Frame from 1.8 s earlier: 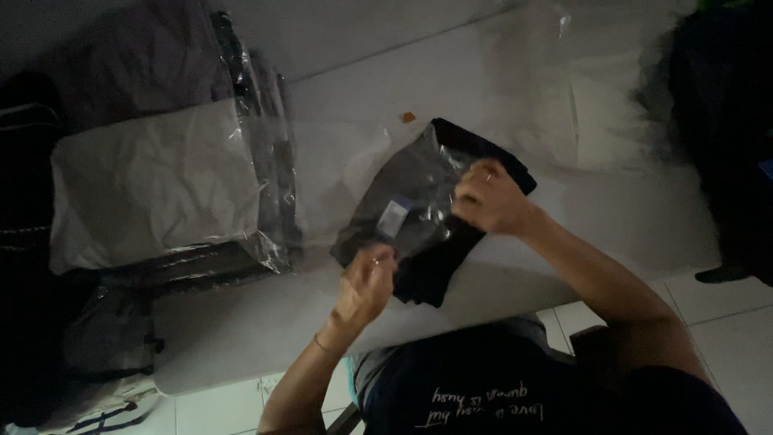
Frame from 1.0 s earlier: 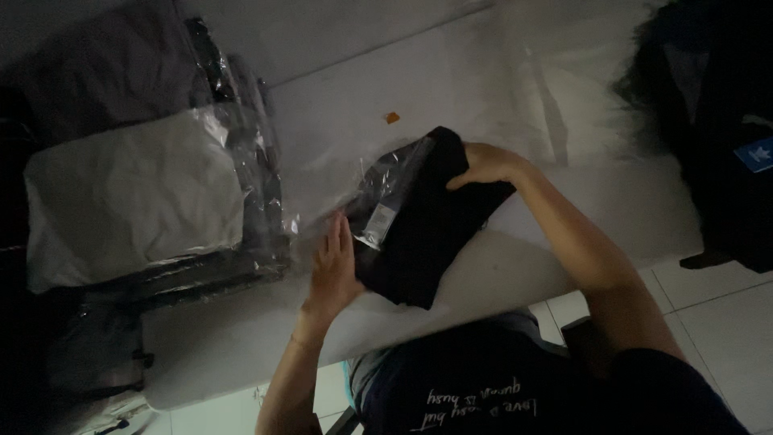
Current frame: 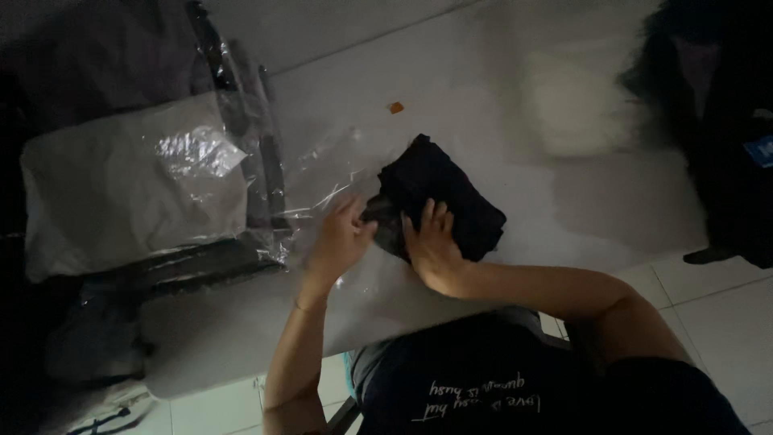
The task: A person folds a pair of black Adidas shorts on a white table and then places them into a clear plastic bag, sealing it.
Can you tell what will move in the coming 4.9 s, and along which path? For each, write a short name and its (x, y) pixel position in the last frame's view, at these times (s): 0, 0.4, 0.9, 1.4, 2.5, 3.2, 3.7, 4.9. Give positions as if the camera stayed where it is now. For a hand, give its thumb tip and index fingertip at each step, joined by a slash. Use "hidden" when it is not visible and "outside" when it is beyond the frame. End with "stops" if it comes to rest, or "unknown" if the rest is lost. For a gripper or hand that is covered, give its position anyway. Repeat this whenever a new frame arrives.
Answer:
black Adidas shorts: (440, 203) (455, 183) (504, 125) (462, 204) (420, 188) (428, 173) (423, 154) (416, 184)
clear plastic bag: (324, 203) (318, 194) (365, 188) (349, 191) (371, 167) (361, 177) (357, 164) (426, 193)
left hand: (380, 227)/(361, 200) (358, 212)/(369, 199) (458, 216)/(442, 187) (384, 191)/(374, 155) (461, 204)/(497, 164) (457, 249)/(461, 244) (454, 258)/(446, 231) (409, 217)/(405, 198)
right hand: (416, 257)/(407, 214) (466, 197)/(458, 155) (560, 155)/(563, 114) (483, 202)/(442, 187) (416, 190)/(421, 184) (417, 155)/(419, 151) (421, 138)/(425, 124) (402, 192)/(395, 161)

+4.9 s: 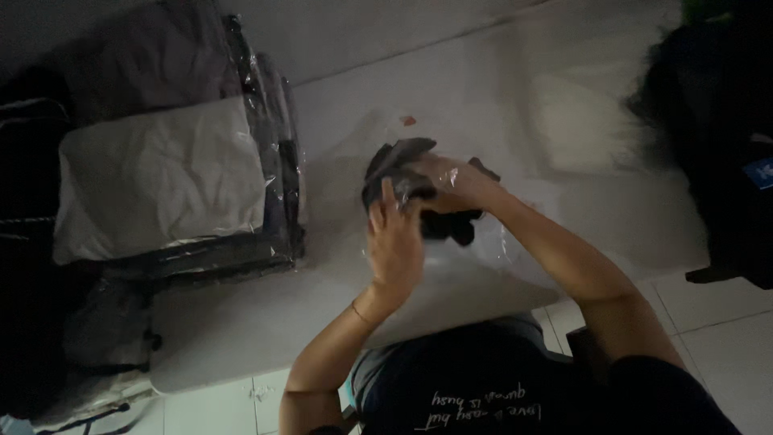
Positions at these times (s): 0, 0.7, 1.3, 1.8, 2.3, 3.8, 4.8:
black Adidas shorts: (425, 191) (433, 193) (438, 187) (418, 169) (424, 173) (425, 186) (409, 187)
clear plastic bag: (435, 199) (445, 207) (450, 206) (440, 201) (436, 210) (447, 209) (433, 207)
left hand: (417, 221)/(414, 203) (465, 222)/(469, 201) (450, 300)/(454, 294) (470, 326)/(477, 324) (413, 255)/(401, 237) (364, 224)/(329, 230) (355, 224)/(340, 224)
right hand: (411, 198)/(406, 168) (433, 198)/(436, 162) (432, 269)/(419, 232) (404, 235)/(391, 210) (410, 216)/(392, 197) (424, 254)/(401, 228) (365, 217)/(354, 203)

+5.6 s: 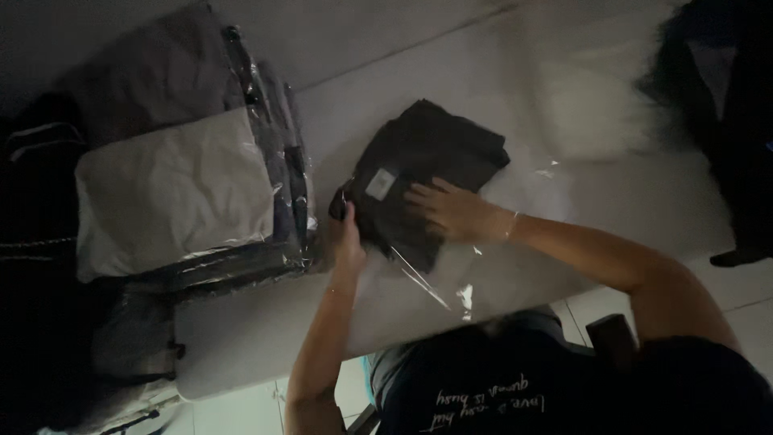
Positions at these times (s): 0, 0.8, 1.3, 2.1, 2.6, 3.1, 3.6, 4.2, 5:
black Adidas shorts: (418, 184) (422, 184) (416, 187) (409, 187) (421, 190) (430, 196) (428, 193) (427, 188) (433, 194)
clear plastic bag: (441, 208) (445, 200) (439, 197) (435, 200) (445, 207) (449, 212) (455, 215) (446, 215) (442, 218)
left hand: (354, 193)/(343, 217) (518, 217)/(512, 187) (525, 228)/(516, 195) (525, 216)/(515, 182) (479, 192)/(476, 181) (421, 164)/(408, 144) (440, 191)/(429, 165) (362, 200)/(327, 192) (351, 185)/(327, 185)
right hand: (424, 231)/(409, 210) (460, 208)/(459, 163) (456, 178)/(443, 162) (411, 171)/(404, 155) (434, 176)/(420, 157) (461, 233)/(442, 192) (469, 239)/(457, 213) (482, 164)/(498, 143) (502, 155)/(514, 147)

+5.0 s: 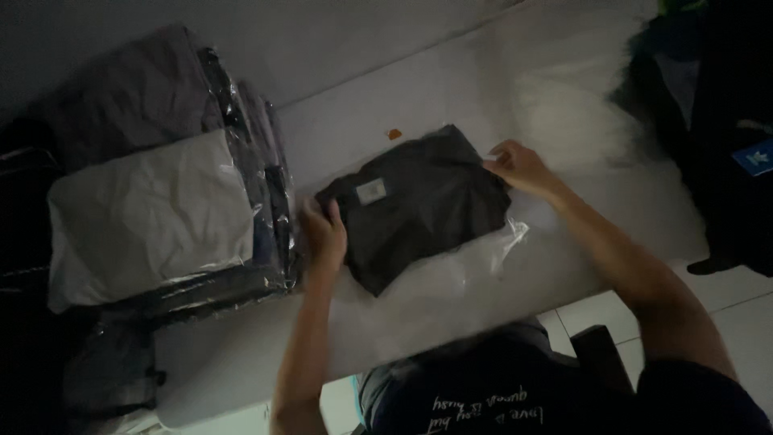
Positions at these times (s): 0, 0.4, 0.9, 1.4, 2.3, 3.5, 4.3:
black Adidas shorts: (413, 205) (411, 205) (416, 235) (436, 253) (411, 212) (405, 214) (405, 217)
clear plastic bag: (423, 230) (424, 238) (419, 239) (429, 226) stops
left hand: (330, 200)/(307, 199) (352, 274)/(371, 264) (298, 246)/(311, 252) (355, 221)/(327, 210) (407, 253)/(385, 225) (545, 253)/(550, 232) (433, 252)/(418, 227)
right hand: (479, 166)/(492, 157) (512, 211)/(485, 201) (534, 173)/(550, 196) (507, 182)/(516, 170) (504, 211)/(506, 200) (419, 200)/(404, 177) (376, 181)/(371, 151)

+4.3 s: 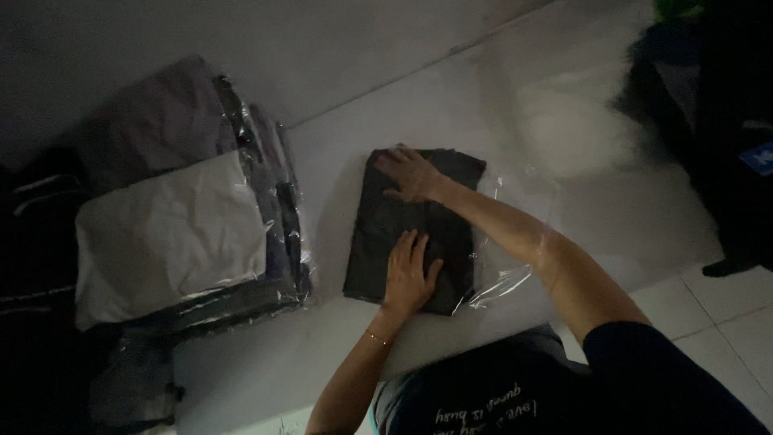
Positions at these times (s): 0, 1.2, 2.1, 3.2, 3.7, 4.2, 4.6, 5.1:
black Adidas shorts: (413, 227) (416, 223) (422, 224) (411, 223) (414, 216) (416, 222) (398, 264) (427, 271)
clear plastic bag: (441, 232) (447, 229) (451, 234) (443, 236) (446, 231) (447, 233) (423, 245) (429, 245)
left hand: (442, 260)/(426, 236) (445, 264)/(431, 235) (474, 336)/(479, 299) (476, 335)/(472, 321) (446, 270)/(445, 259) (472, 160)/(463, 156) (383, 178)/(369, 195) (365, 201)/(349, 205)
right hand: (383, 194)/(378, 165) (460, 172)/(464, 168) (479, 259)/(455, 239) (447, 269)/(420, 253) (576, 275)/(579, 279) (527, 323)/(520, 308) (531, 247)/(530, 241) (504, 204)/(516, 211)

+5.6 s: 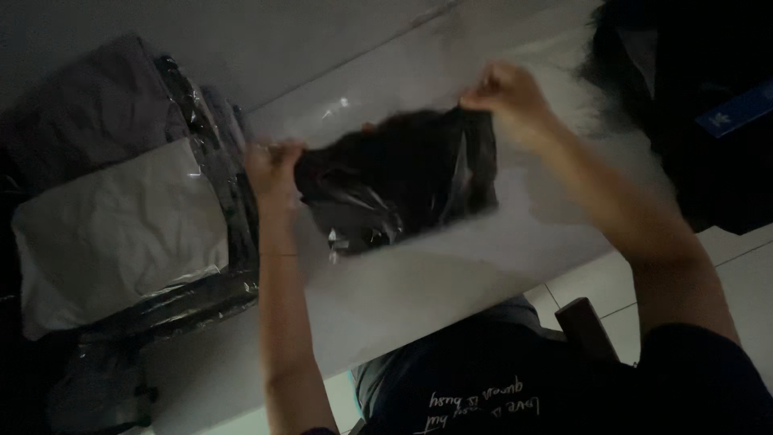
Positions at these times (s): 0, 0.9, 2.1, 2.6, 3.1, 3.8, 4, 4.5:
clear plastic bag: (393, 175) (412, 209) (405, 195) (403, 191) (402, 190) (406, 189) (404, 185) (401, 185)
left hand: (303, 146)/(288, 150) (363, 300)/(374, 295) (323, 265)/(336, 268) (322, 242)/(324, 244) (384, 244)/(372, 214) (411, 203)/(382, 180) (417, 202)/(385, 173) (391, 193)/(377, 169)
right hand: (462, 104)/(476, 99) (513, 225)/(497, 218) (501, 161)/(497, 166) (488, 164)/(491, 171) (463, 191)/(468, 171) (459, 107)/(465, 125) (461, 101)/(463, 107) (412, 165)/(416, 142)

